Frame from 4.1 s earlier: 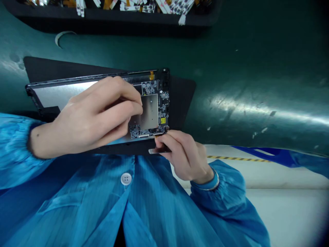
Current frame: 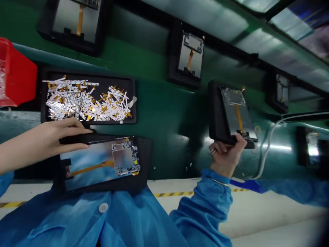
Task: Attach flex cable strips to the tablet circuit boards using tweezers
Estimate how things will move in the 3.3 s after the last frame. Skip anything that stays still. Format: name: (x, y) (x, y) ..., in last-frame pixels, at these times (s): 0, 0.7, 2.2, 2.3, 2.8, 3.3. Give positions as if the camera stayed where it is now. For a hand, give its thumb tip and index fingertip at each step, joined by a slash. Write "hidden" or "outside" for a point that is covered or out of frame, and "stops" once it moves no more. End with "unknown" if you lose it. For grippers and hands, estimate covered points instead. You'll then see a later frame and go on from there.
metal tweezers: hidden hidden (140, 188) (140, 187) (138, 185) (143, 180)
left hand: (79, 137)/(91, 134) (136, 169)/(132, 171) (121, 159)/(125, 159) (121, 159)/(125, 160) (120, 163)/(126, 162) (123, 173)/(130, 170)

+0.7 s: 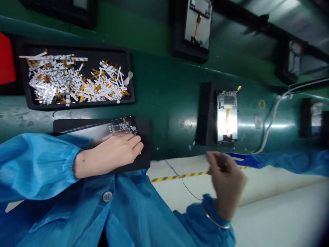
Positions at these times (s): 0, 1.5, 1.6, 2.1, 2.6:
metal tweezers: hidden (144, 167) (143, 166) (141, 164) (146, 160)
left hand: (137, 149)/(133, 151) (120, 139)/(125, 140) (120, 139)/(125, 140) (120, 144)/(126, 143) (124, 154)/(132, 152)
right hand: (205, 154)/(205, 158) (143, 159)/(138, 157) (142, 159)/(138, 157) (139, 158)/(137, 155) (141, 155)/(139, 155)

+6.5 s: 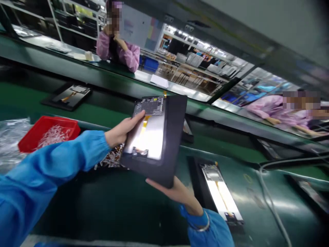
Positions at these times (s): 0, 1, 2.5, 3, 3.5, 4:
tablet assembly on black foam pad: (152, 134) (89, 219) stops
white flex cable strip with amber tab: hidden (114, 161) (118, 188) (116, 188) (121, 188) (122, 190)
right hand: (151, 176)/(152, 172) (117, 165)/(117, 165) (127, 190)/(118, 190) (126, 191)/(119, 190) (141, 167)/(138, 174) (129, 178)/(136, 174)

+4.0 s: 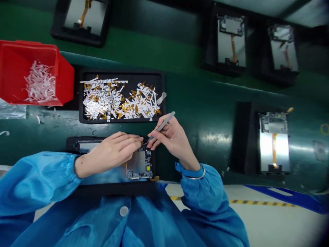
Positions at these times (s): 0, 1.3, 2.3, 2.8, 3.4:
tablet assembly on black foam pad: (113, 165) (111, 158) stops
metal tweezers: (160, 128) (170, 183) (157, 195) (154, 195) (153, 194)
left hand: (135, 150)/(142, 145) (150, 175)/(144, 170) (139, 167)/(137, 168) stops
right hand: (150, 132)/(159, 126) (154, 181)/(156, 180) (151, 184)/(145, 181) (151, 188)/(146, 182) (150, 187)/(146, 182)

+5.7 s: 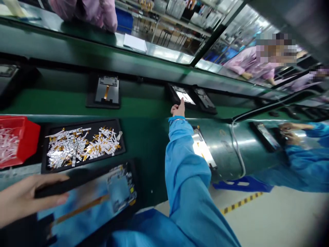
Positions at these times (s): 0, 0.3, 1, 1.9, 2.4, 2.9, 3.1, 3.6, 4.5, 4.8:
tablet assembly on black foam pad: hidden (144, 110) (151, 105) (151, 105) (151, 105) (151, 105) (151, 105) (151, 105) hidden hidden
tablet assembly on black foam pad: (182, 96) (172, 94) (78, 191) (85, 217) stops
metal tweezers: hidden hidden hidden (105, 159) (102, 184) hidden hidden hidden (114, 166) (115, 166)
white flex cable strip with amber tab: hidden hidden hidden (94, 163) (84, 191) (101, 182) (98, 183) (97, 183) (105, 180) (105, 181)
right hand: (180, 91)/(176, 91) (182, 94)/(179, 104) unknown

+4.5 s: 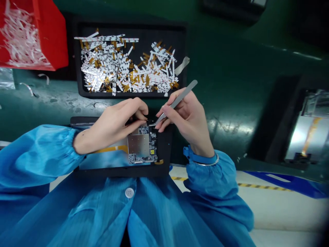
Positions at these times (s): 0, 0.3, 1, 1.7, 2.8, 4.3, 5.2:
tablet assembly on black foam pad: (121, 147) (121, 147) (121, 147) (121, 147) (115, 143) (113, 140) (112, 140)
metal tweezers: (174, 104) (174, 105) (169, 106) (171, 105) (216, 147) (159, 179) (157, 180)
left hand: (144, 120)/(145, 116) (143, 122)/(144, 121) (141, 137)/(146, 124) (133, 138)/(142, 130) (137, 143)/(146, 136) (141, 148)/(138, 146) (143, 146)/(140, 144)
right hand: (160, 107)/(170, 104) (159, 107)/(169, 105) (153, 115)/(167, 105) (154, 112)/(168, 103) (194, 147)/(185, 158) (154, 170)/(148, 166) (155, 171)/(149, 165)

